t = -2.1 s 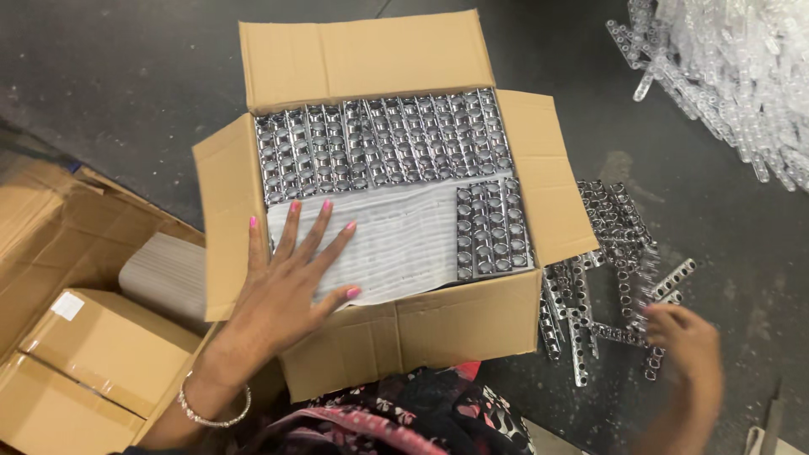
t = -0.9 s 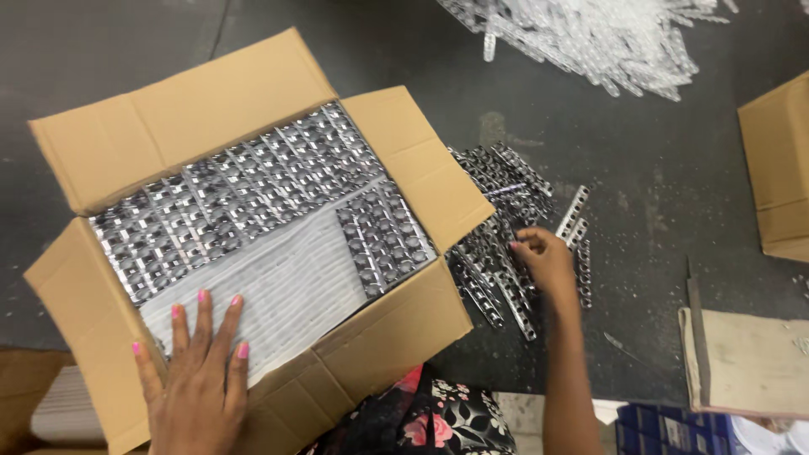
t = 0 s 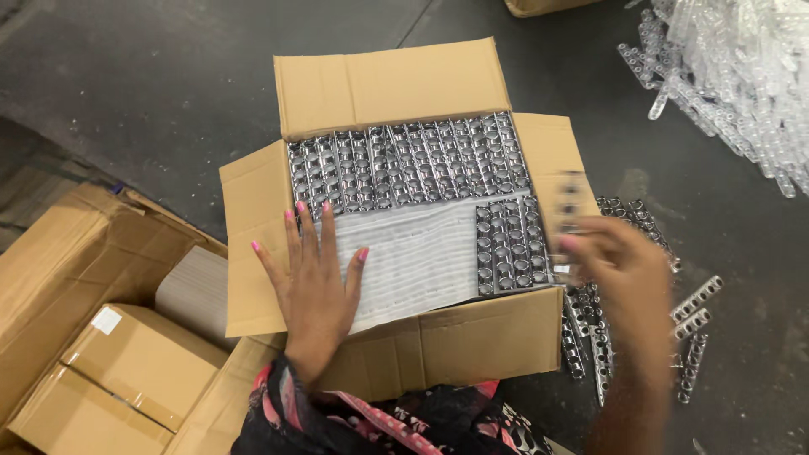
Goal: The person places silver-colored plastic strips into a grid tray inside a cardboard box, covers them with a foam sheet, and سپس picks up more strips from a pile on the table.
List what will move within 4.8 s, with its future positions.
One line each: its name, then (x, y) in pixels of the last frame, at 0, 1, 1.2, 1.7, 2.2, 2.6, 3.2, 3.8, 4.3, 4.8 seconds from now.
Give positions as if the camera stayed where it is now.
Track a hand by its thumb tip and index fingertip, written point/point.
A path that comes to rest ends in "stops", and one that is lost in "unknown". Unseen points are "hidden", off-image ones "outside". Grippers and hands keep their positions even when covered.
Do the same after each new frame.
silver plastic strip: (568, 227) (480, 246) stops
silver plastic strip: (693, 368) (693, 368) (693, 368) (693, 368) (693, 368) (693, 368) (744, 329) (468, 252) stops
left hand: (364, 249)/(323, 204) (359, 246)/(326, 203) (368, 243)/(337, 201) (347, 235)/(315, 193) (350, 232)/(321, 190) (328, 246)/(298, 205) (354, 257)/(322, 214) (369, 254)/(340, 207) (436, 283)/(416, 212) (404, 282)/(383, 220)
right hand: (567, 244)/(573, 232) (363, 371)/(375, 354) outside/(307, 443) outside outside (621, 444)/(577, 413) (755, 327)/(750, 324) (470, 242)/(481, 252) (451, 281)/(455, 233) (453, 286)/(452, 225)

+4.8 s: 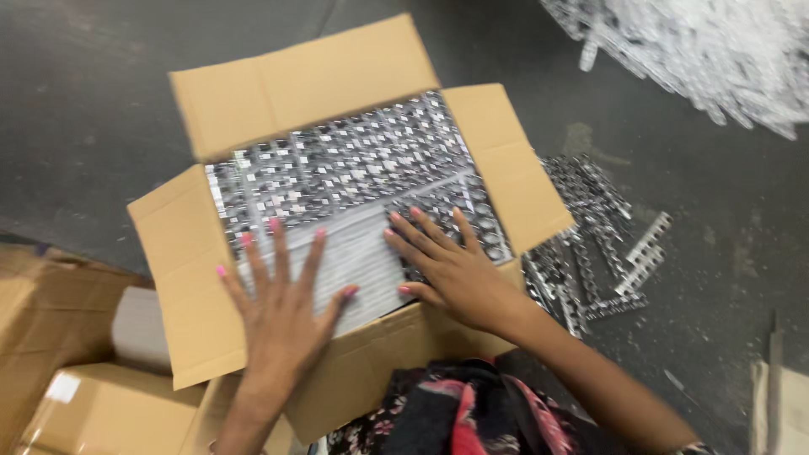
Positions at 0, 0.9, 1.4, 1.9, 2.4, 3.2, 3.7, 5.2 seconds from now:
silver plastic strip: (640, 270) (640, 260) (421, 246) (387, 258) (394, 252) stops
silver plastic strip: (648, 238) (648, 238) (648, 238) (648, 238) (646, 199) (670, 141) (374, 265) (386, 257)
left hand: (351, 292)/(316, 233) (328, 274)/(278, 223) (332, 271)/(283, 222) (331, 268)/(279, 221) (322, 269)/(272, 223) (328, 269)/(276, 222) stops
right hand: (399, 288)/(386, 227) (632, 254)/(644, 265) (448, 260)/(435, 252) (416, 280)/(395, 262) (633, 185)/(647, 191) (664, 154)/(678, 148) (396, 287)/(390, 277) (430, 280)/(401, 280)

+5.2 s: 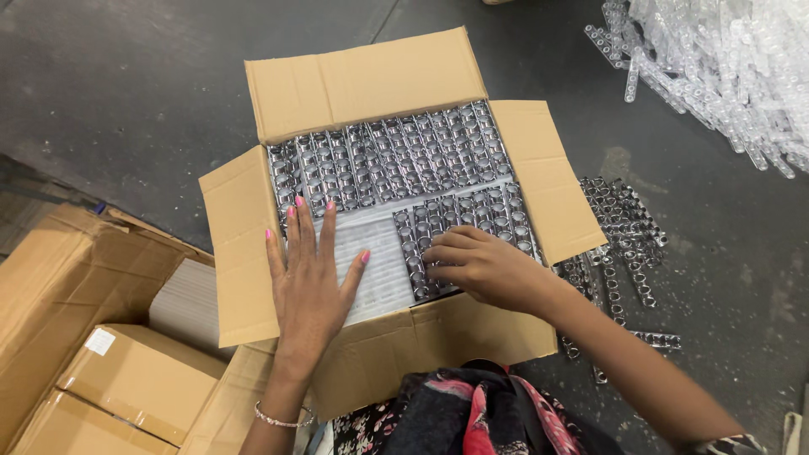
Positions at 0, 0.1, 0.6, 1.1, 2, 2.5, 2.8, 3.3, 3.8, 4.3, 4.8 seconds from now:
silver plastic strip: (642, 214) (642, 214) (642, 214) (645, 201) (393, 266) (406, 259) (406, 259) (406, 259) hidden hidden hidden
silver plastic strip: hidden hidden hidden hidden hidden hidden (625, 206) (482, 220) (391, 259) (376, 260) (376, 260)
right hand: (461, 277)/(433, 273) (459, 274)/(435, 273) (692, 207)/(695, 201) (650, 219)/(661, 218) (416, 249)/(401, 248) (592, 163)/(579, 148) (628, 196)/(633, 191) (477, 202)/(478, 192) (385, 256)/(399, 245) (534, 168)/(536, 170) (638, 205)/(640, 201)

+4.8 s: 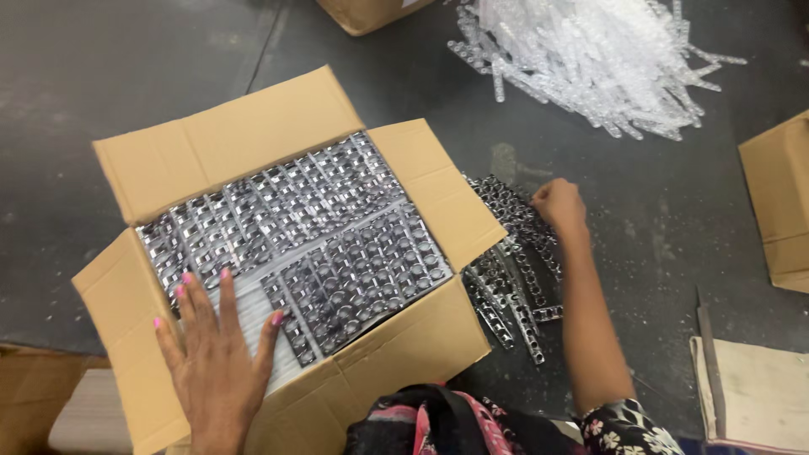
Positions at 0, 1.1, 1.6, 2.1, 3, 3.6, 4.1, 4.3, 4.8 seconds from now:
silver plastic strip: (536, 212) (279, 329) stops
silver plastic strip: hidden hidden (543, 217) (476, 182) (197, 384) (215, 362) (205, 375) stops
silver plastic strip: hidden hidden hidden hidden hidden (516, 193) (506, 121) (267, 231) (242, 354)
left hand: (277, 316)/(221, 274) (261, 313)/(201, 280) (252, 316)/(196, 284) (232, 307)/(194, 275) (212, 326)/(154, 300) (215, 325)/(168, 298) (214, 327)/(166, 304) (215, 331)/(160, 303) (208, 343)/(147, 313)
right hand: (536, 202)/(536, 198) (272, 308)/(284, 298) (542, 206)/(551, 198) (480, 179)/(486, 151) (213, 350)/(224, 341) (515, 175)/(517, 167) (545, 88)/(544, 91) (288, 224)/(295, 226) (224, 304)/(239, 305)

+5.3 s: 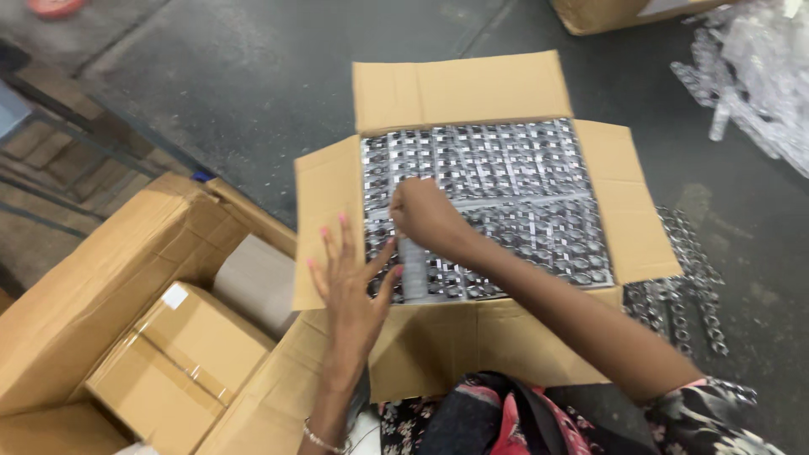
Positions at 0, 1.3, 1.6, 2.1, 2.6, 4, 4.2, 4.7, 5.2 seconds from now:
silver plastic strip: hidden hidden hidden hidden hidden (680, 269) (759, 233) (434, 250) (429, 250)
left hand: (399, 269)/(394, 242) (401, 269)/(400, 238) (402, 268)/(401, 237) (412, 268)/(420, 236) (410, 269)/(415, 234) stops
right hand: (390, 214)/(393, 218) (422, 249)/(427, 251) (412, 254)/(422, 257) (431, 241)/(428, 246) (434, 273)/(430, 249) (690, 278)/(691, 270) (767, 238)/(776, 232) (435, 251)/(440, 235) (430, 256)/(432, 243)

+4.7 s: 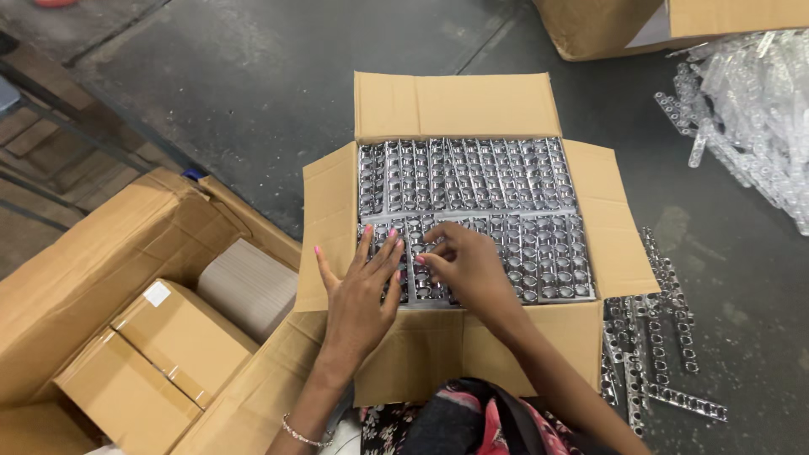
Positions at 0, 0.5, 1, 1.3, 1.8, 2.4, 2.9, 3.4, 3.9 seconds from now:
left hand: (397, 275)/(402, 242) (394, 274)/(398, 240) (427, 266)/(426, 229) (427, 267)/(424, 229) (469, 271)/(472, 229) (463, 274)/(468, 236) (474, 281)/(465, 232) (465, 280)/(462, 230) (469, 287)/(463, 234)
right hand: (420, 259)/(426, 243) (415, 264)/(418, 251) (469, 245)/(475, 237) (471, 242)/(477, 241) (484, 252)/(481, 237) (489, 270)/(483, 244) (486, 269)/(481, 239) (488, 292)/(488, 278) (488, 295)/(490, 284)

